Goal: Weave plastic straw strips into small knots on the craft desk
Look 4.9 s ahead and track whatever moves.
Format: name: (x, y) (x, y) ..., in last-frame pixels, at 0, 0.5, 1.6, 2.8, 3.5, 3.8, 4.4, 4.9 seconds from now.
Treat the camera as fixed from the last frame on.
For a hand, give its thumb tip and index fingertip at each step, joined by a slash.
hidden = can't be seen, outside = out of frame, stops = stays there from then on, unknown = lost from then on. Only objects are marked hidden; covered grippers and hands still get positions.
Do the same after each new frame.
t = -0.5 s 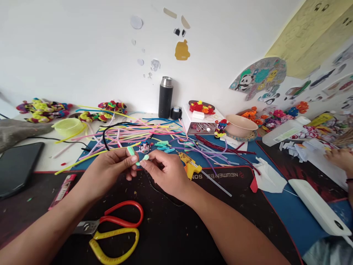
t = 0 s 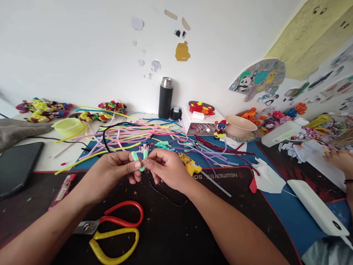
mint green pipe cleaner piece: (141, 160) (139, 159) (132, 152) (142, 160) (143, 159) (145, 158) stops
left hand: (149, 164)/(141, 172) (150, 169)/(142, 167) (143, 152)/(138, 170) (150, 165)/(143, 173) (140, 158)/(132, 170) (143, 154)/(134, 170) (145, 149)/(141, 168) (143, 162)/(140, 165)
right hand: (137, 162)/(148, 167) (137, 165)/(148, 171) (146, 149)/(151, 159) (141, 155)/(148, 159) (145, 157)/(147, 162) (147, 153)/(151, 164) (150, 150)/(161, 164) (150, 149)/(163, 164)

